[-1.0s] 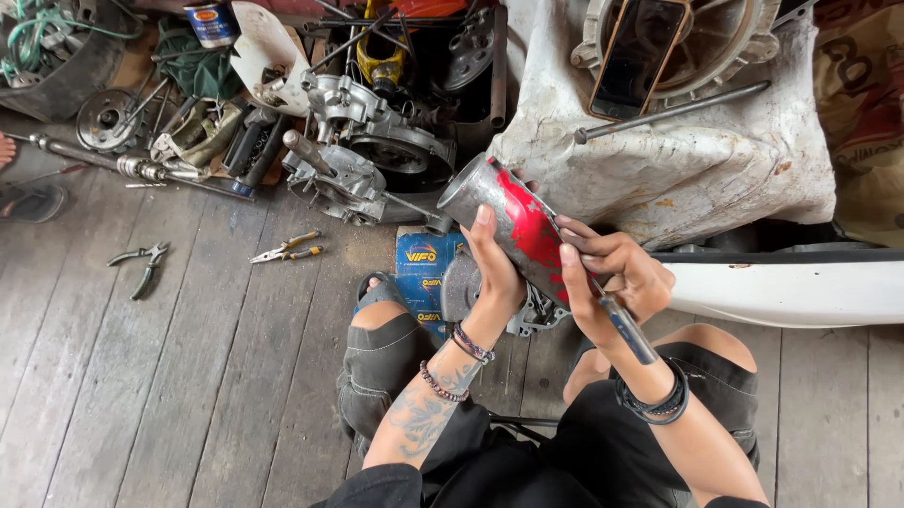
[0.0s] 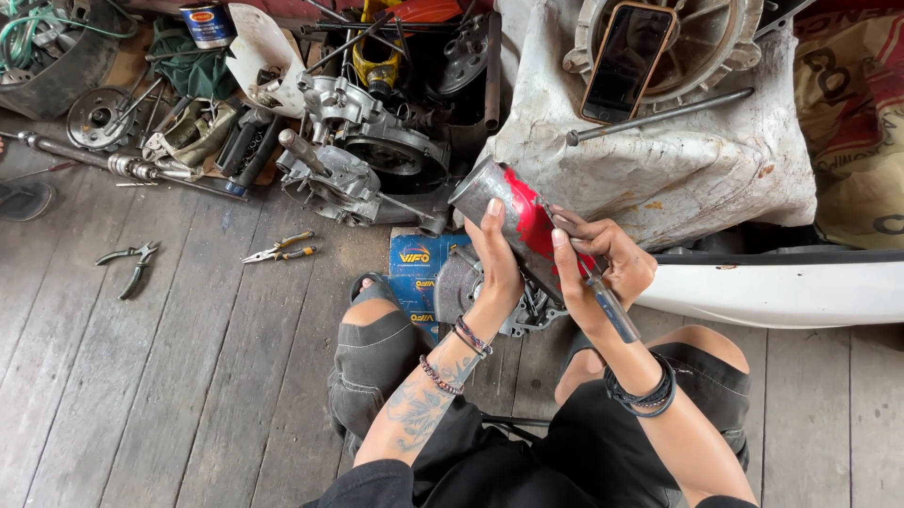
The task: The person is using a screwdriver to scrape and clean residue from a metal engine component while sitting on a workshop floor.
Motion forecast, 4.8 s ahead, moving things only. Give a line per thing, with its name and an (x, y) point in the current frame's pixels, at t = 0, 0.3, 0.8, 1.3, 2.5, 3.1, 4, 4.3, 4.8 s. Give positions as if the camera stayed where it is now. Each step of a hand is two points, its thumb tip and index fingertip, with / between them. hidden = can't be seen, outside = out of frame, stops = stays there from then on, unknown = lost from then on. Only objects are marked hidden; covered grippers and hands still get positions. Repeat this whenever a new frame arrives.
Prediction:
screwdriver with blue-grey handle: (605, 298) (605, 294) (616, 306) (620, 317) (596, 282) (589, 266) (582, 276) stops
left hand: (503, 197)/(474, 193) (504, 196)/(474, 193) (511, 190)/(474, 181) (486, 210)/(482, 171) (503, 187)/(459, 181) (499, 206)/(450, 203) (493, 197)/(444, 199) stops
right hand: (557, 228)/(568, 258) (557, 225)/(568, 254) (565, 228)/(577, 261) (562, 246)/(579, 278) (545, 224)/(556, 248) (539, 218)/(552, 239) (536, 220)/(547, 247) (539, 222)/(549, 246) (540, 218)/(549, 240)

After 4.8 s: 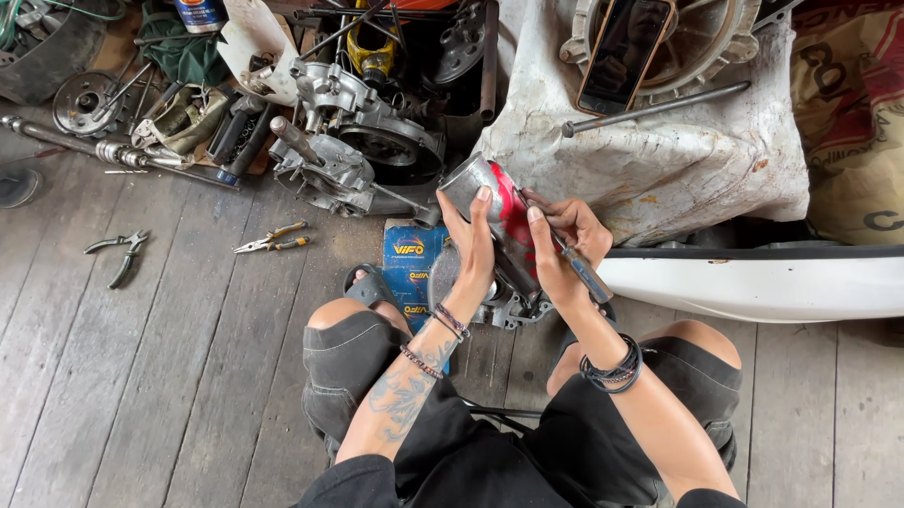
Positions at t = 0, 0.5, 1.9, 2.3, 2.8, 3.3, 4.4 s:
metal cylinder with red paint: (501, 220) (503, 221) (507, 228) (508, 226) (493, 226) (476, 220) (443, 251)
screwdriver with blue-grey handle: (573, 261) (570, 254) (611, 295) (600, 290) (580, 289) (552, 272) (524, 268)
left hand: (487, 188)/(436, 189) (491, 190)/(439, 191) (488, 206)/(448, 183) (494, 210)/(445, 188) (488, 207)/(433, 189) (461, 184)/(407, 183) (414, 226)/(392, 223)
right hand: (533, 209)/(541, 231) (530, 206)/(540, 227) (550, 227)/(564, 254) (543, 227)/(560, 254) (525, 225)/(536, 253) (496, 214)/(510, 237) (465, 224)/(485, 245)

